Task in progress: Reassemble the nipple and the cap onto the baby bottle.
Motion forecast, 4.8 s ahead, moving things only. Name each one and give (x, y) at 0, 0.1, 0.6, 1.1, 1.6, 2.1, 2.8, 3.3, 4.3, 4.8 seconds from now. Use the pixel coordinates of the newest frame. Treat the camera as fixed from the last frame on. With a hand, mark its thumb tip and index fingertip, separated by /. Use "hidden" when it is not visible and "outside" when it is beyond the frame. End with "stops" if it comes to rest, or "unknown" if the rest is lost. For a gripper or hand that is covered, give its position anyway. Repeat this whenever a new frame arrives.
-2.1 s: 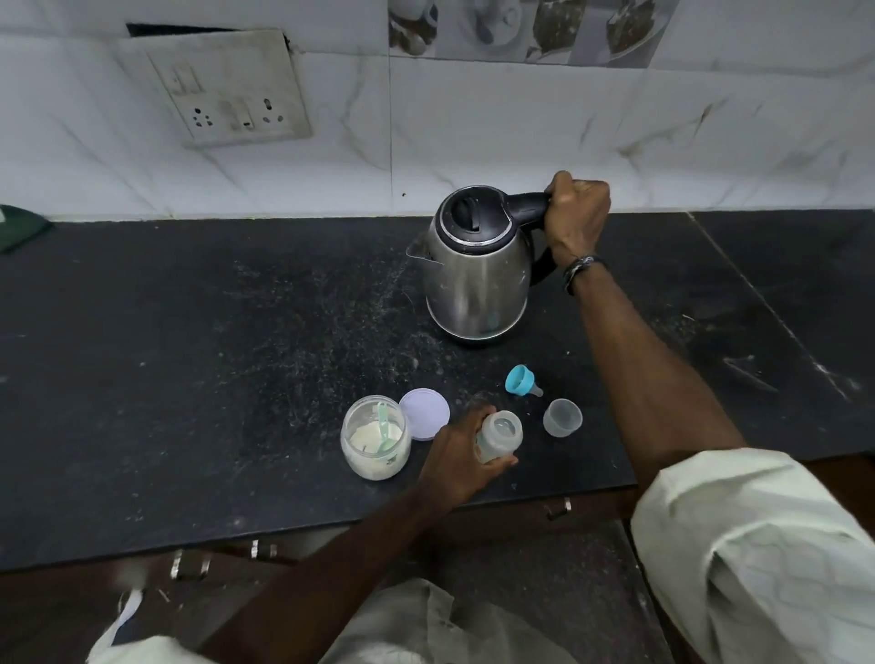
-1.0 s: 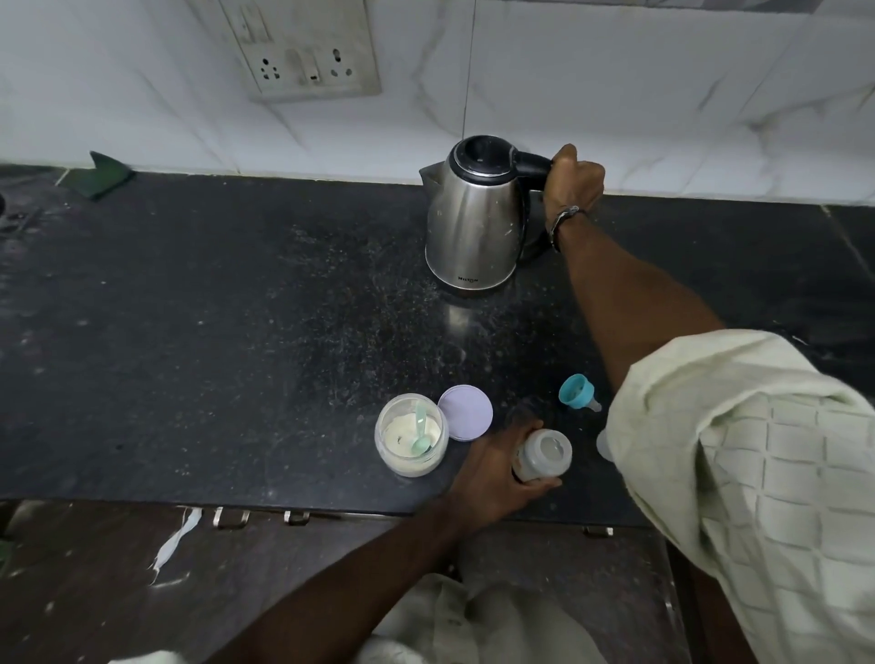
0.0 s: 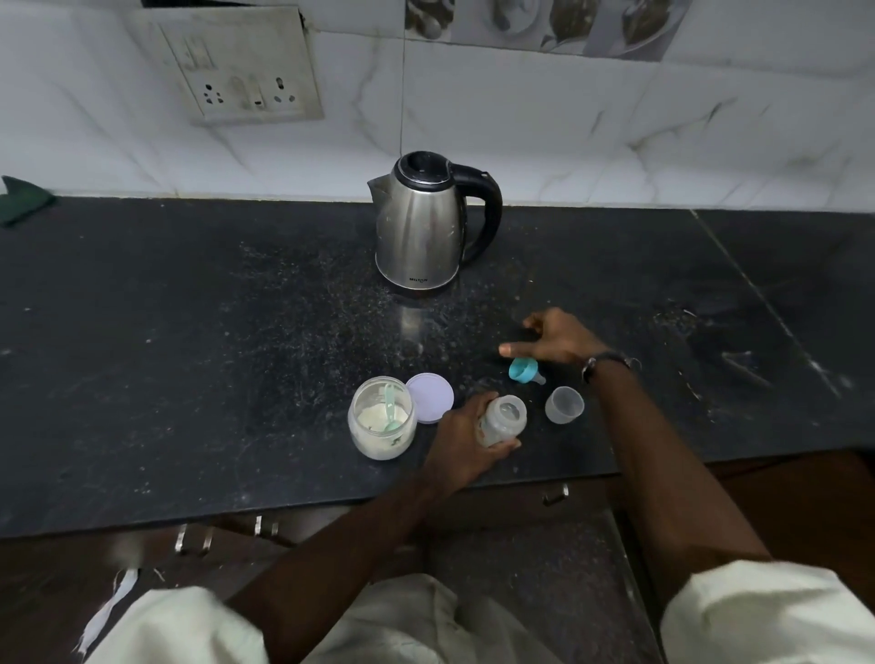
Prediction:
nipple with blue ring: (525, 370) (525, 367) (519, 355) (522, 376) (512, 408) (503, 402) (502, 412) (505, 399) (508, 403) (512, 410)
right hand: (500, 351)/(524, 332) (515, 385)/(534, 346) (506, 369)/(518, 340) (515, 405)/(510, 360) (515, 422)/(495, 386) (487, 402)/(516, 381) (509, 430)/(495, 390) (488, 388)/(524, 396) (490, 403)/(529, 400) (552, 402)/(569, 380)

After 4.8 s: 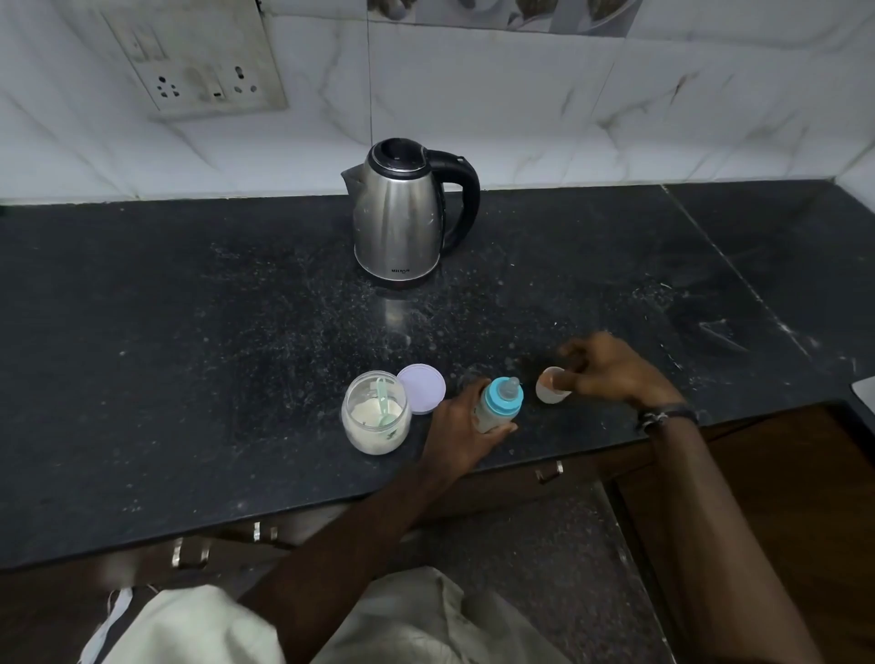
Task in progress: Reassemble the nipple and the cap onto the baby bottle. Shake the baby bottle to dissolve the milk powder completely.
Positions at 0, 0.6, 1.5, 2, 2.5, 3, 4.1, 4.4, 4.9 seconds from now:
clear baby bottle: (492, 413) (495, 414) (490, 414) (487, 416) (488, 416) (496, 418) (492, 378) (489, 365) (484, 369)
nipple with blue ring: (505, 394) (505, 393) (498, 398) (494, 400) (500, 391) (506, 394) (504, 335) (502, 322) (494, 321)
clear plastic bottle cap: (552, 385) (558, 373) (507, 387) (503, 389) (505, 386) (509, 387) (509, 313) (508, 299) (497, 300)
left hand: (514, 426)/(491, 380) (513, 427)/(492, 380) (513, 424)/(488, 383) (516, 418)/(492, 383) (516, 419)/(492, 385) (516, 432)/(478, 347) (306, 411)/(290, 396) stops
right hand: (543, 382)/(558, 360) (546, 386)/(553, 354) (510, 404)/(494, 361) (500, 407)/(496, 368) (483, 397)/(514, 367) (486, 420)/(505, 375) (477, 367)/(492, 339) (472, 345)/(491, 330) (466, 346)/(485, 333)

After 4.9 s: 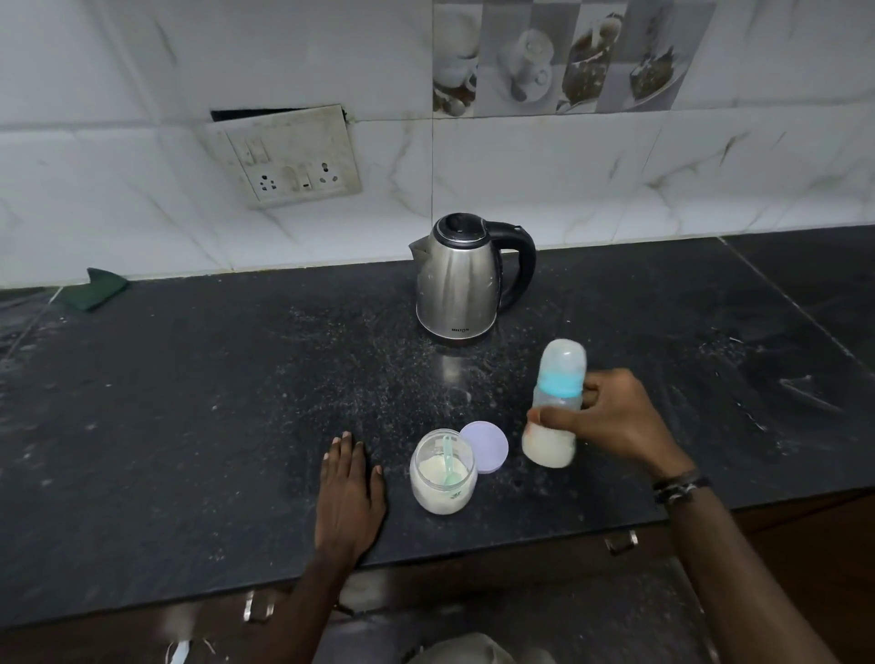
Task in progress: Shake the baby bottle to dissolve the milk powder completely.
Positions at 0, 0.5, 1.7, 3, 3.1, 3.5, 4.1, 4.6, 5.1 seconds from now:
clear baby bottle: (552, 430) (558, 414) (566, 418) (562, 419) (553, 424) (574, 413) (580, 409) (567, 415) (578, 424)
nipple with blue ring: (561, 382) (569, 370) (565, 380) (566, 377) (563, 378) (585, 371) (583, 370) (578, 369) (571, 385)
clear plastic bottle cap: (563, 361) (572, 350) (564, 357) (568, 355) (566, 357) (589, 350) (583, 349) (581, 349) (568, 362)
right hand: (534, 407)/(551, 393) (545, 407)/(559, 383) (541, 402)/(562, 378) (541, 409)/(559, 385) (541, 412)/(554, 393) (560, 404)/(573, 378) (561, 403)/(576, 375) (559, 409)/(566, 382) (551, 414)/(563, 389)

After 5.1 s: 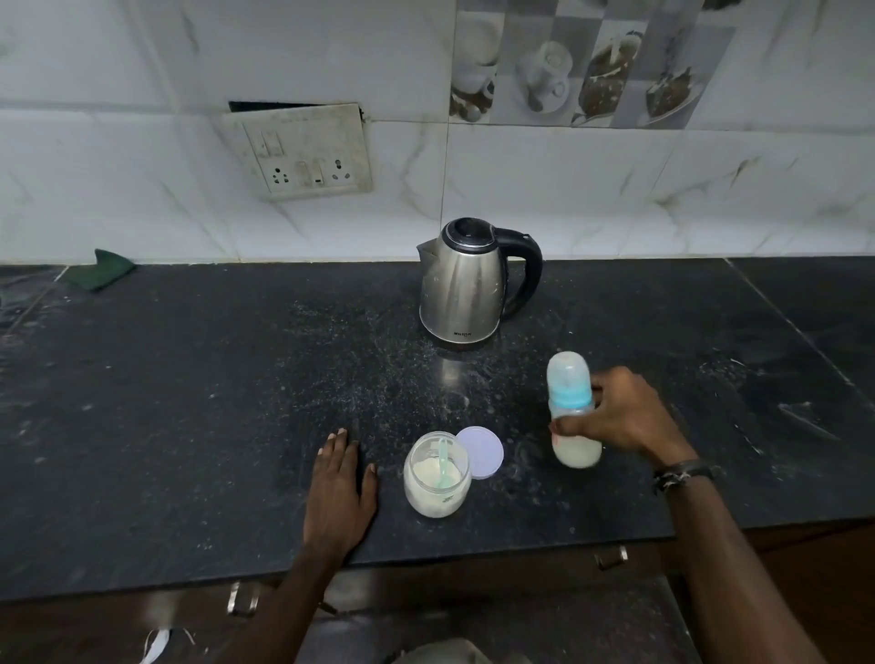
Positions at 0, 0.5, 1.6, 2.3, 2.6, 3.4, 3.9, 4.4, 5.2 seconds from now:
clear baby bottle: (576, 435) (563, 434) (558, 405) (562, 424) (568, 404) (572, 425) (561, 420) (582, 416) (577, 429)
nipple with blue ring: (570, 396) (567, 390) (586, 362) (575, 375) (596, 363) (576, 382) (582, 375) stops
clear plastic bottle cap: (569, 372) (570, 368) (600, 344) (581, 356) (609, 346) (578, 361) (590, 358) stops
right hand: (549, 423)/(562, 400) (544, 415)/(560, 395) (562, 376)/(565, 383) (559, 393)/(561, 387) (569, 384)/(572, 383) (553, 399)/(570, 383) (553, 402)/(568, 395) (566, 402)/(581, 387) (565, 410)/(578, 398)

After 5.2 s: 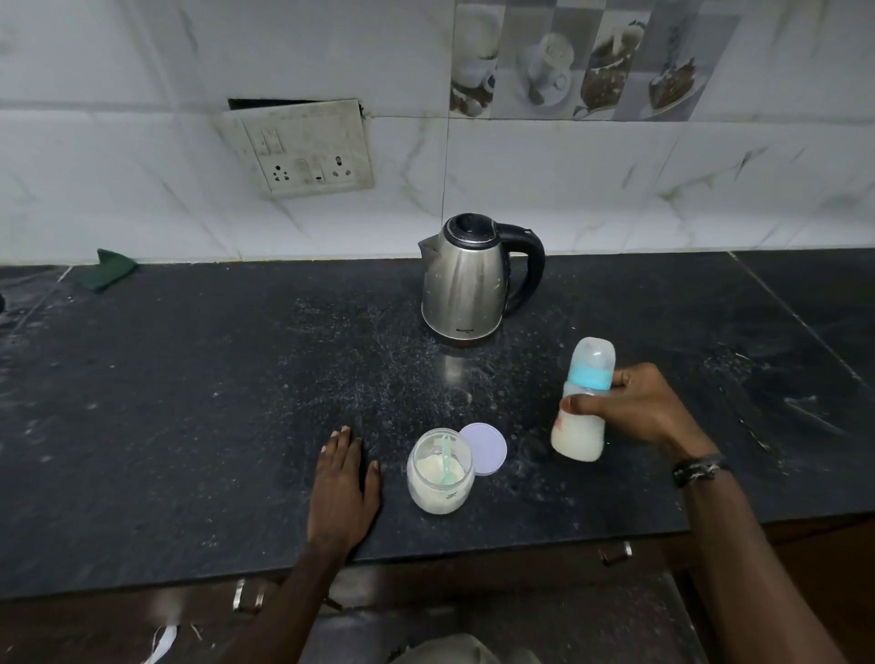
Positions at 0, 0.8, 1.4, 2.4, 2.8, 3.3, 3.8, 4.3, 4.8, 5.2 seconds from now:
clear baby bottle: (581, 424) (574, 430) (576, 429) (567, 432) (581, 421) (571, 417) (567, 429) (574, 445) (559, 436) (571, 435)
nipple with blue ring: (591, 375) (578, 387) (575, 389) (575, 386) (585, 384) (584, 379) (576, 381) (574, 399) (563, 393) (565, 398)
clear plastic bottle cap: (593, 356) (580, 367) (573, 367) (578, 366) (587, 362) (590, 358) (580, 361) (572, 377) (565, 373) (562, 376)
right hand: (569, 406)/(582, 394) (560, 415)/(570, 391) (551, 407)/(571, 392) (552, 415)/(570, 405) (561, 415)/(580, 395) (564, 409)/(576, 388) (556, 414)/(567, 397) (562, 437)/(566, 413) (545, 429)/(556, 405) (545, 420)/(565, 399)

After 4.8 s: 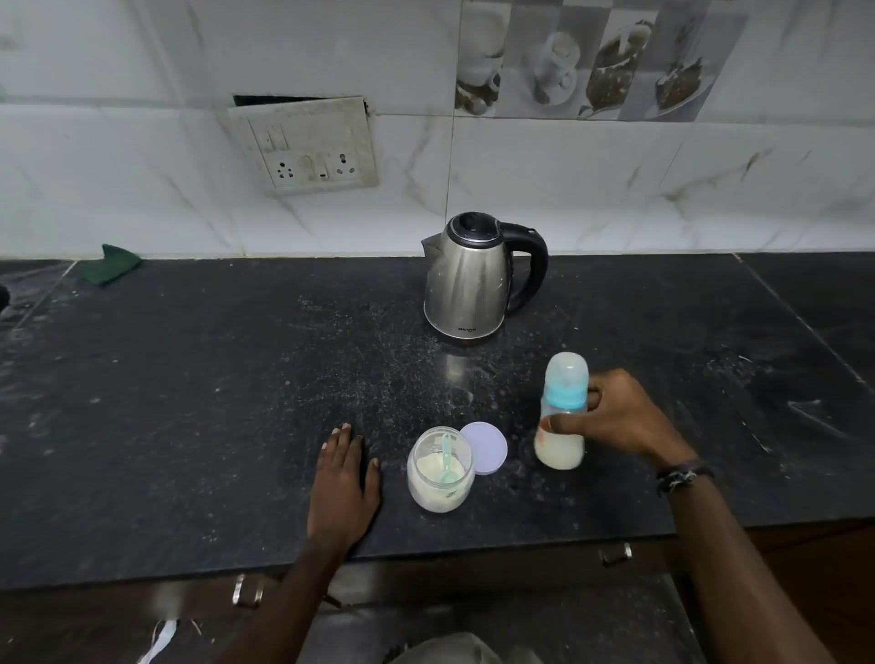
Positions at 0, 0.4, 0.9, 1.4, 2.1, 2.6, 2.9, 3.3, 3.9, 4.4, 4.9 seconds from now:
clear baby bottle: (561, 435) (572, 435) (568, 438) (567, 434) (565, 428) (568, 434) (555, 415) (570, 432) (562, 407) (572, 383) (575, 384)
nipple with blue ring: (565, 393) (567, 398) (569, 391) (575, 385) (579, 383) (573, 389) (572, 373) (567, 391) (578, 367) (605, 346) (612, 346)
clear plastic bottle cap: (567, 372) (564, 376) (569, 371) (577, 365) (585, 363) (574, 368) (580, 352) (565, 370) (584, 347) (620, 330) (628, 331)
right hand: (546, 428)/(558, 405) (547, 420)/(566, 399) (545, 420)/(571, 410) (554, 418)/(569, 404) (559, 418)/(570, 399) (557, 424)/(564, 403) (548, 410)/(561, 391) (547, 414)/(565, 399) (548, 391)/(564, 379) (570, 356)/(581, 363) (585, 352)/(588, 368)

